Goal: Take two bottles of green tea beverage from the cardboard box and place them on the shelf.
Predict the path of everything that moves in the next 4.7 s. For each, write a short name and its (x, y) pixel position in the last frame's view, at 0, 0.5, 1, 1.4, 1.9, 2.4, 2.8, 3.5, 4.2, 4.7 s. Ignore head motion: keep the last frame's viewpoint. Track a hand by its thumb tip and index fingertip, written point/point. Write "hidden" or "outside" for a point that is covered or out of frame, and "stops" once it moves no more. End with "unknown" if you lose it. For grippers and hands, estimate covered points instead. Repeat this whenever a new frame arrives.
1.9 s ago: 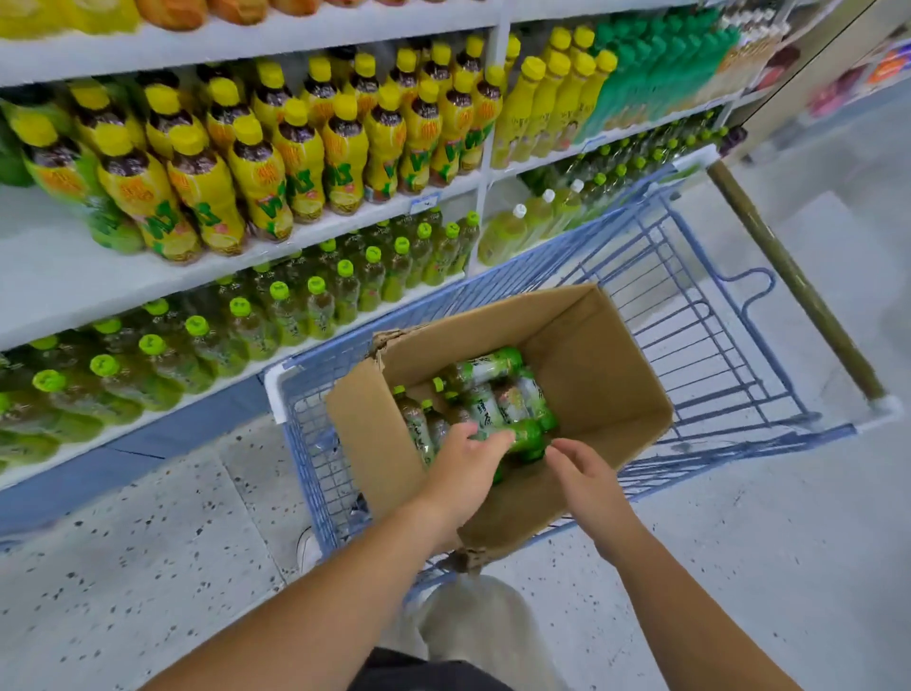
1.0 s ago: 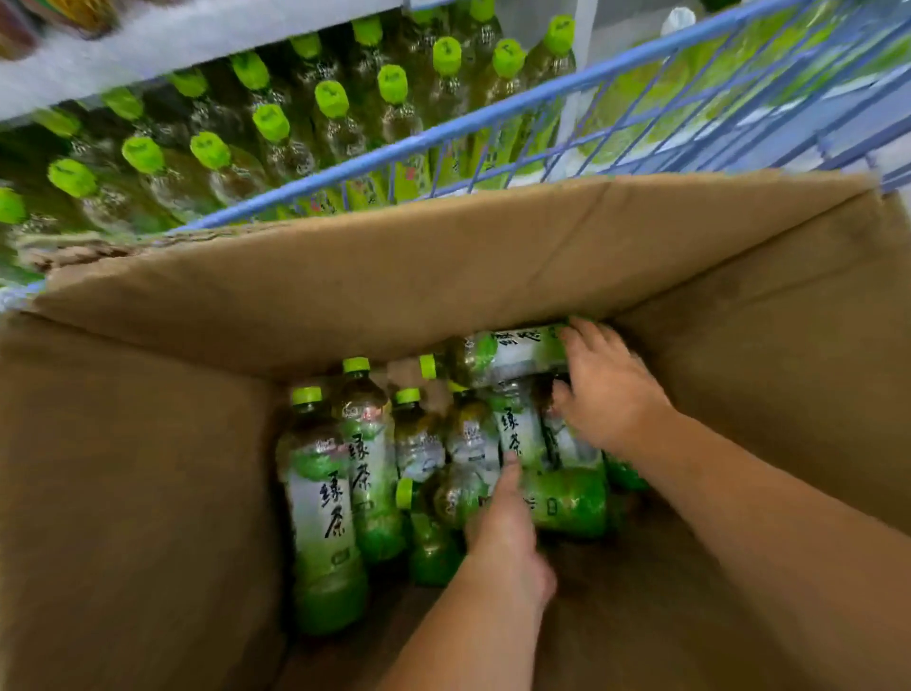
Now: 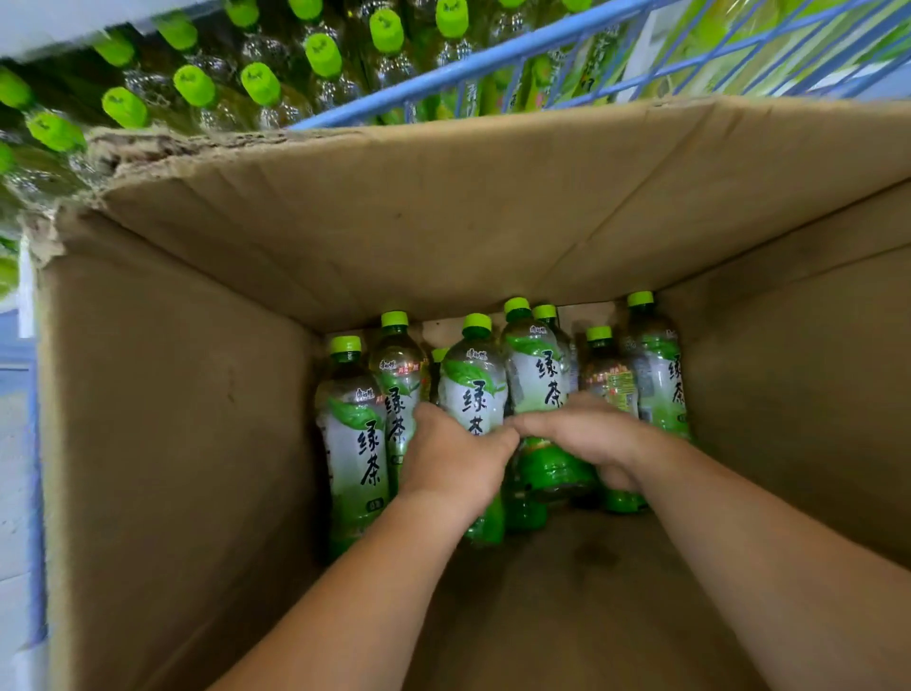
green tea bottle with green cap: (474, 425) (443, 424) hidden hidden hidden hidden outside outside outside outside
green tea bottle with green cap: (541, 396) (572, 405) hidden hidden hidden hidden outside outside outside outside
left hand: (509, 420)/(459, 415) (487, 426)/(445, 411) outside/(142, 636) unknown
right hand: (503, 429)/(535, 416) (525, 442)/(539, 415) (488, 647)/(549, 491) unknown

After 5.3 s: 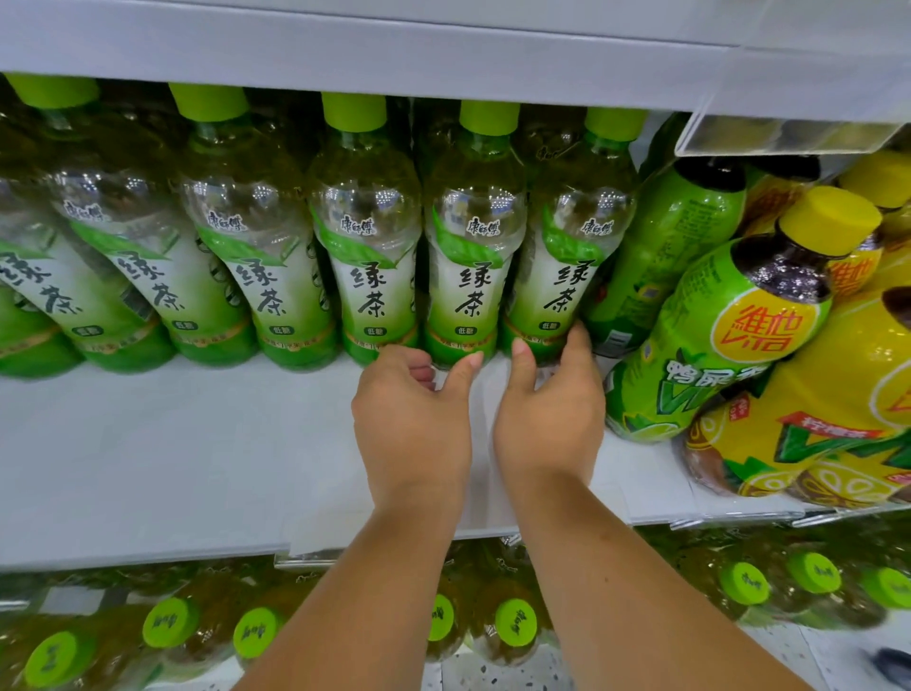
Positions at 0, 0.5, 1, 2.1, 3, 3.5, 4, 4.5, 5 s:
green tea bottle with green cap: (471, 245) (470, 240) (468, 278) stops
green tea bottle with green cap: (572, 245) (569, 243) (559, 275) stops
left hand: (476, 346)/(433, 360) (473, 338)/(434, 359) (457, 355)/(435, 360) unknown

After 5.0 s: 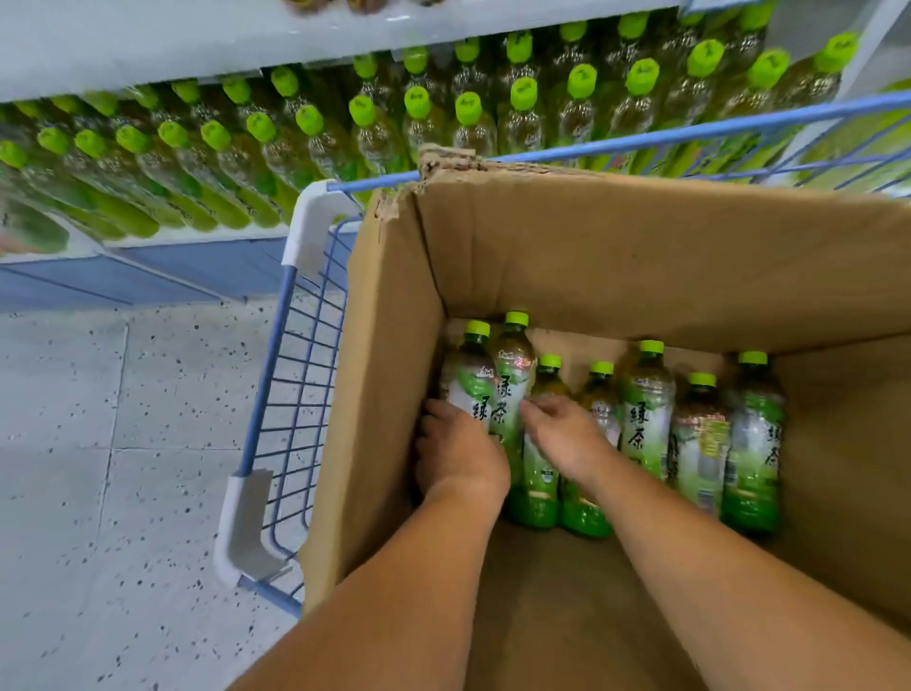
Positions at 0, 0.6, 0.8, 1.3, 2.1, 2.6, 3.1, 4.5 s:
green tea bottle with green cap: (468, 406) (442, 430) (436, 430) (471, 449) hidden hidden hidden outside
green tea bottle with green cap: (511, 392) (476, 379) (469, 385) (602, 428) hidden hidden hidden outside
left hand: (486, 434)/(430, 404) (478, 444)/(421, 435) (481, 447)/(421, 436) (530, 481)/(495, 467) unknown
right hand: (521, 398)/(525, 400) (466, 400)/(493, 420) (463, 413)/(485, 428) (583, 433)/(615, 417) unknown

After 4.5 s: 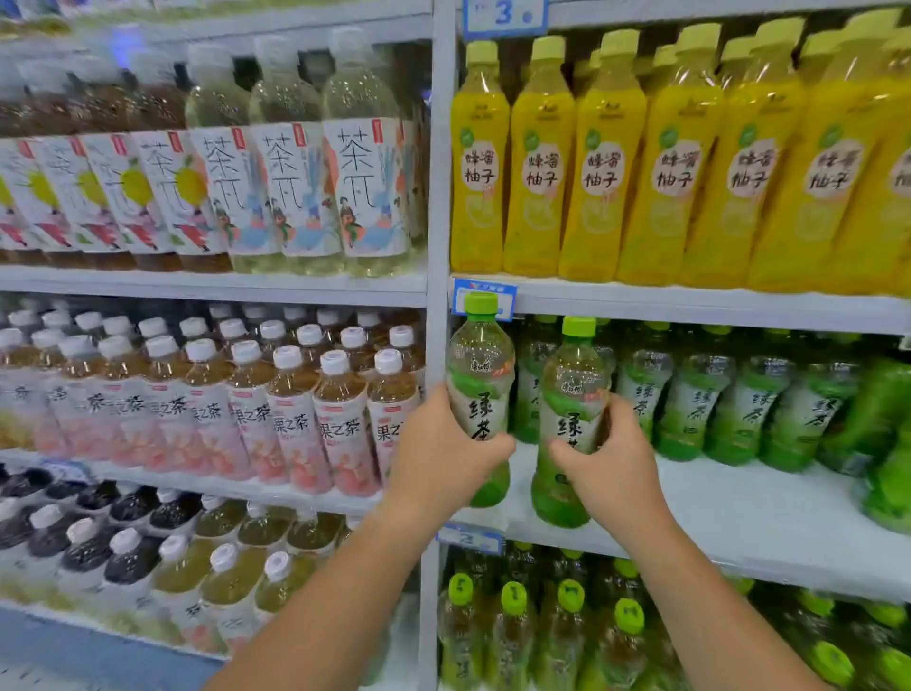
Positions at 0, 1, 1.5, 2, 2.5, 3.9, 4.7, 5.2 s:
green tea bottle with green cap: (571, 423) (540, 417) (539, 406) (538, 404) (537, 405) (536, 413) stops
left hand: (510, 445)/(485, 420) (506, 447)/(453, 423) (500, 447)/(468, 427) (497, 448)/(464, 422) (493, 468)/(473, 442) outside unknown
right hand: (548, 443)/(573, 407) (529, 457)/(538, 439) (532, 460)/(543, 435) (536, 454)/(539, 434) (536, 459)/(547, 442) outside unknown

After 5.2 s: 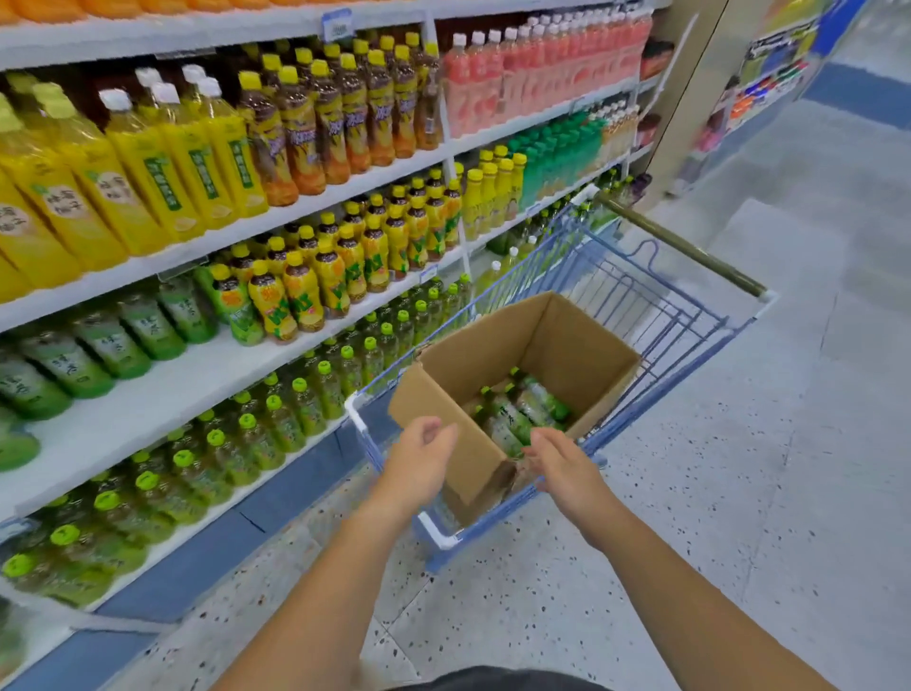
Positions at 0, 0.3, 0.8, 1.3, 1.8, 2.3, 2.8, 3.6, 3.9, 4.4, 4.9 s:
green tea bottle with green cap: hidden (489, 454) (489, 454) (489, 454) (484, 452) (483, 425) (496, 373) (408, 336) (347, 367) (95, 466) outside
green tea bottle with green cap: (500, 432) (500, 432) (500, 432) (500, 432) (502, 435) (510, 409) (529, 356) (484, 296) (434, 326) (230, 380) (69, 401)
left hand: (457, 419)/(446, 416) (502, 390)/(491, 398) (504, 370)/(489, 393) (493, 428)/(480, 439) (494, 450)/(490, 456) (499, 414)/(480, 433) (509, 363)/(506, 376) (434, 331)/(391, 339) (379, 356)/(335, 370) (130, 444)/(60, 468) outside
right hand: (536, 428)/(530, 426) (565, 405)/(558, 408) (543, 367)/(544, 374) (511, 429)/(515, 434) (493, 447)/(504, 439) (500, 413)/(500, 414) (519, 358)/(514, 362) (462, 309)/(468, 293) (414, 341)/(412, 323) (194, 413)/(204, 375) (52, 427)/(75, 394)

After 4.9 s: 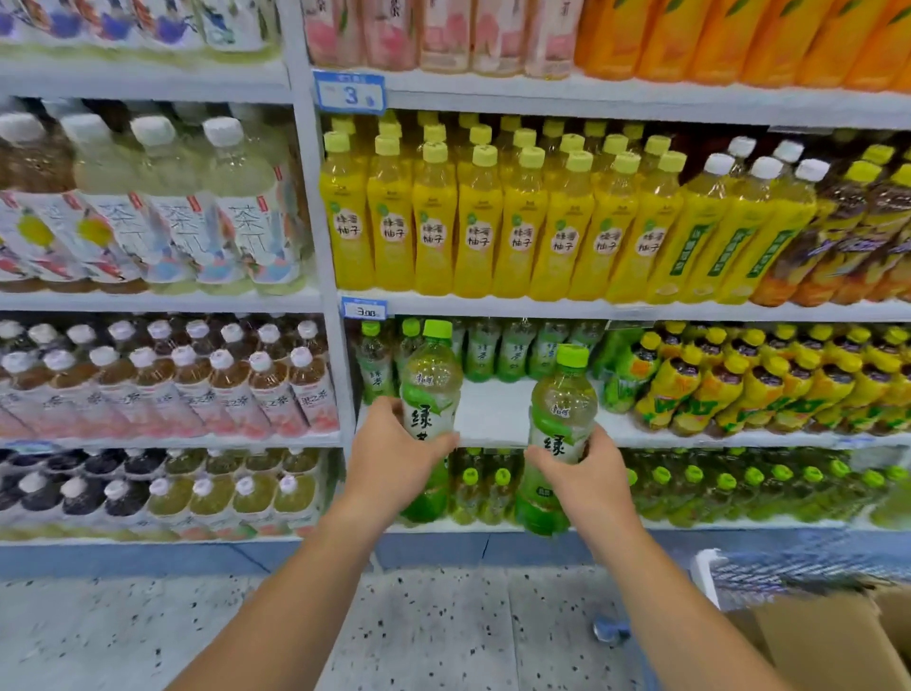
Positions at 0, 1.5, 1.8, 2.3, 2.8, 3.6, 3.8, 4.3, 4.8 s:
green tea bottle with green cap: (428, 420) (449, 370) (450, 365) stops
green tea bottle with green cap: (557, 439) (488, 374) (486, 364) stops
left hand: (457, 431)/(409, 405) (458, 403)/(437, 381) (464, 393)/(442, 389) (457, 399)/(435, 382) (457, 395)/(437, 386) (460, 415)/(443, 390) (463, 425)/(450, 406) (490, 468)/(473, 460) (606, 509)/(583, 501)
right hand: (526, 449)/(550, 427) (477, 404)/(487, 390) (477, 397)/(487, 380) (478, 397)/(480, 385) (479, 397)/(480, 384) (484, 407)/(494, 394) (491, 416)/(503, 403) (541, 471)/(549, 463) (703, 573)/(704, 560)

